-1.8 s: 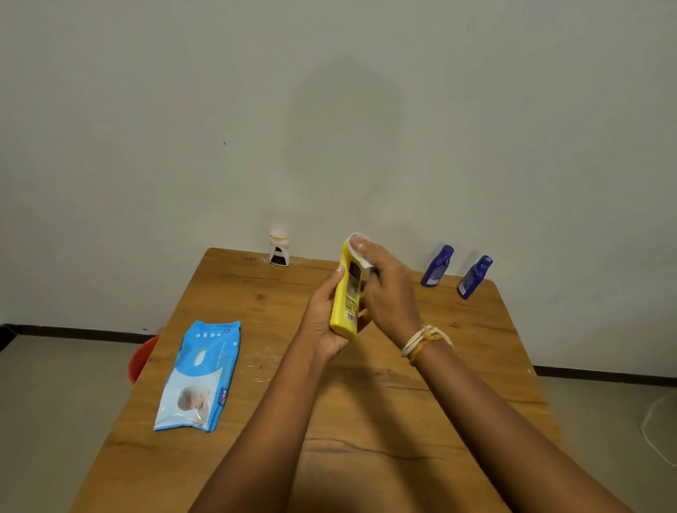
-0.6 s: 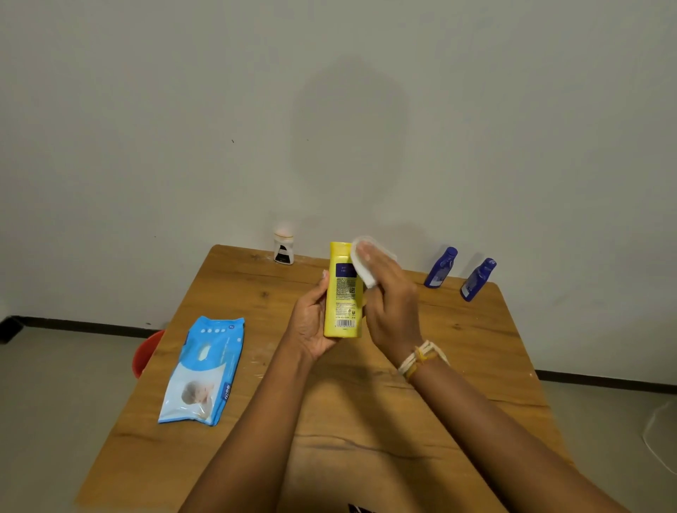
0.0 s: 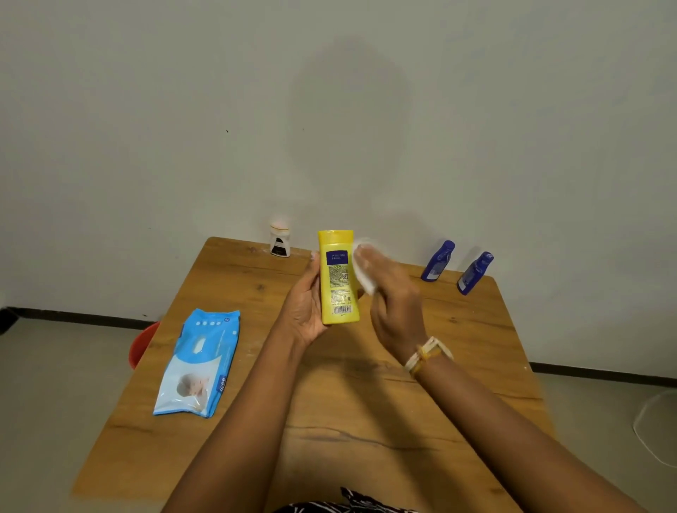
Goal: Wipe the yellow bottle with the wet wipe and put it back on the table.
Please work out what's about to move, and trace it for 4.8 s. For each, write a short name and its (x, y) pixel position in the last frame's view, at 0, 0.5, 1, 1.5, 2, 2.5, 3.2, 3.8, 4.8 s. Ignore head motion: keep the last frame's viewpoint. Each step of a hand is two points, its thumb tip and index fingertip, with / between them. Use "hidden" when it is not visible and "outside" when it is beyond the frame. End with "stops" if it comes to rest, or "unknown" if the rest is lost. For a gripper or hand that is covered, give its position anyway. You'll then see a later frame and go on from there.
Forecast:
yellow lotion bottle: (338, 277) (328, 273) (319, 274) (329, 269) (355, 273) (357, 284) (357, 285) (341, 279) (322, 246)
white wet wipe: (363, 269) (348, 306) (351, 305) (376, 304) (369, 244) (397, 250) (382, 254) (363, 254) (343, 289)
left hand: (319, 257)/(346, 257) (311, 255)/(337, 253) (304, 258)/(313, 256) (334, 256)/(331, 247) (365, 275)/(370, 263) (369, 283)/(370, 271) (370, 257)/(360, 265) (350, 246)/(364, 263) (317, 217)/(332, 230)
right hand: (379, 275)/(360, 249) (364, 323)/(345, 296) (345, 312)/(362, 281) (387, 303)/(377, 284) (380, 261)/(369, 231) (410, 269)/(394, 238) (379, 258)/(369, 239) (374, 261)/(362, 233) (346, 285)/(332, 284)

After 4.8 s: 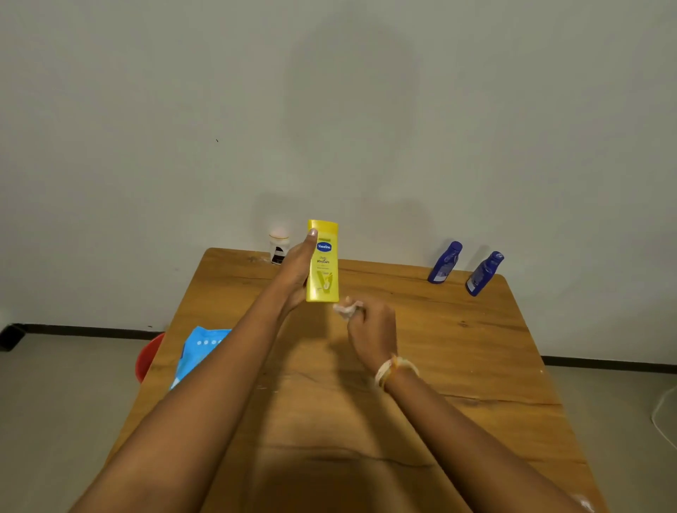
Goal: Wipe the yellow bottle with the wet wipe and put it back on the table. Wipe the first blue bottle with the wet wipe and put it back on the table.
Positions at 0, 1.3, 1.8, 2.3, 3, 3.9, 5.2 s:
yellow lotion bottle: (323, 261) (309, 245) stops
white wet wipe: (347, 309) (323, 261) (344, 277) (456, 301) (463, 307) (464, 306) (356, 268)
blue lotion bottle: (444, 262) (444, 262) (444, 262) (444, 262) (446, 261) (407, 307) (354, 284)
left hand: (316, 230)/(333, 243) (300, 263)/(292, 254) (322, 264)/(318, 260) (420, 288)/(420, 289) (448, 270)/(436, 258) (411, 318)/(413, 311) (332, 273)/(363, 279)
right hand: (350, 306)/(336, 303) (308, 254)/(317, 251) (347, 272)/(345, 268) (457, 290)/(460, 293) (466, 296)/(466, 297) (465, 292)/(470, 287) (361, 302)/(348, 258)

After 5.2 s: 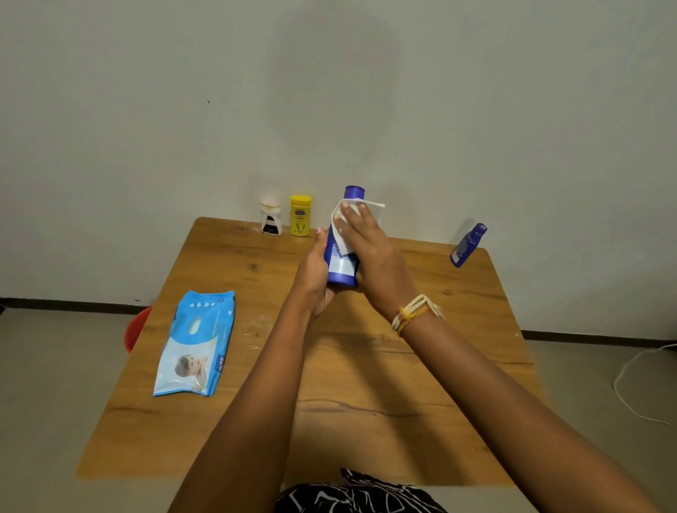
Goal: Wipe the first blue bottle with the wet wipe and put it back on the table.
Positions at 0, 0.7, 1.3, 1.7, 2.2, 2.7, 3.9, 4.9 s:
white wet wipe: (347, 223) (364, 235) (363, 205) (354, 290) (372, 178) (375, 200) (356, 251) (390, 293)
blue lotion bottle: (345, 239) (354, 239) (353, 239) (339, 237) (345, 237) (341, 242) (340, 237) (364, 262)
left hand: (325, 229)/(354, 236) (338, 228)/(362, 234) (340, 233)/(363, 238) (348, 225)/(355, 230) (331, 227)/(365, 232) (330, 231)/(351, 235) (330, 226)/(349, 230) (368, 238)/(380, 250)
right hand: (352, 256)/(340, 212) (368, 261)/(358, 226) (374, 221)/(363, 189) (370, 299)/(346, 273) (394, 190)/(375, 162) (389, 190)/(366, 169) (368, 269)/(351, 240) (398, 291)/(382, 266)

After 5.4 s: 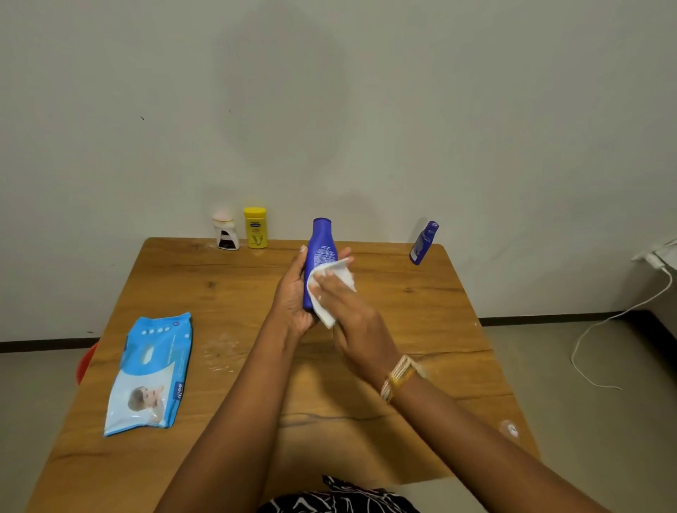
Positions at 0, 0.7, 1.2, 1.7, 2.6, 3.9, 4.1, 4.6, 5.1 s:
white wet wipe: (329, 288) (326, 288) (324, 234) (357, 302) (355, 268) (374, 235) (384, 258) (380, 266) (393, 270)
blue lotion bottle: (319, 261) (309, 261) (322, 260) (320, 264) (331, 273) (358, 282) (357, 292) (356, 291) (373, 267)
left hand: (311, 247)/(341, 254) (294, 247)/(326, 245) (307, 247)/(332, 239) (303, 244)/(329, 244) (322, 260)/(349, 261) (361, 261)/(368, 254) (363, 275)/(370, 262) (373, 281)/(371, 255) (383, 287)/(371, 249)
right hand: (336, 309)/(316, 282) (332, 306)/(318, 278) (331, 239)/(321, 222) (363, 296)/(357, 272) (374, 287)/(361, 249) (382, 238)/(368, 223) (386, 263)/(379, 240) (383, 272)/(379, 246) (396, 260)/(393, 252)

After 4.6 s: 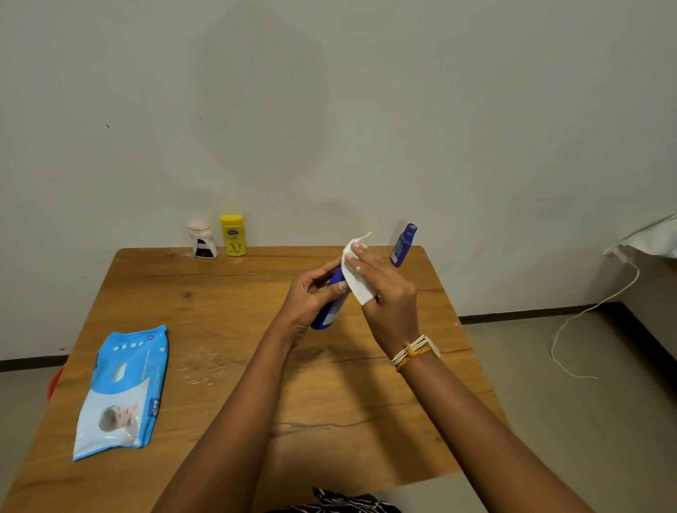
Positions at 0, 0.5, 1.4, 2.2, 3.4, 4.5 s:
white wet wipe: (354, 271) (368, 274) (380, 269) (356, 257) (335, 322) (323, 270)
blue lotion bottle: (332, 297) (348, 272) (355, 280) (333, 284) (307, 287) (318, 291)
left hand: (349, 286)/(347, 260) (359, 292)/(346, 254) (359, 288)/(353, 264) (338, 253)/(339, 263) (291, 256)/(316, 261) (308, 257)/(328, 264)
right hand: (358, 277)/(353, 251) (372, 264)/(368, 256) (380, 264)/(380, 260) (349, 256)/(351, 240) (354, 340)/(327, 312) (334, 282)/(317, 253)

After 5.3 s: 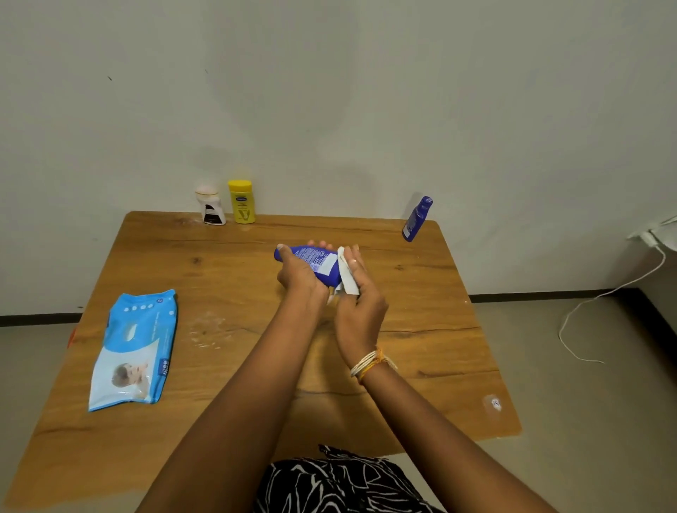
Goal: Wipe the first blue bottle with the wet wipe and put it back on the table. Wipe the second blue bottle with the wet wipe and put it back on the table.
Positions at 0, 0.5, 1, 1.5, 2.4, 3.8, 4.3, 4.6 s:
white wet wipe: (346, 272) (368, 274) (353, 228) (363, 245) (405, 231) (398, 249) (420, 238) (425, 234)
blue lotion bottle: (313, 263) (319, 260) (336, 257) (342, 250) (389, 205) stops
left hand: (285, 242)/(317, 245) (310, 232)/(326, 241) (352, 247)/(349, 220) (353, 235)/(353, 218) (389, 214)/(386, 201) (378, 217)/(373, 211) (409, 221)/(405, 213) (408, 220)/(408, 214)
right hand: (344, 282)/(353, 248) (383, 275)/(376, 248) (366, 253)/(348, 213) (359, 255)/(359, 228) (397, 210)/(395, 206) (407, 235)/(406, 239) (411, 221)/(423, 225) (414, 220)/(423, 223)

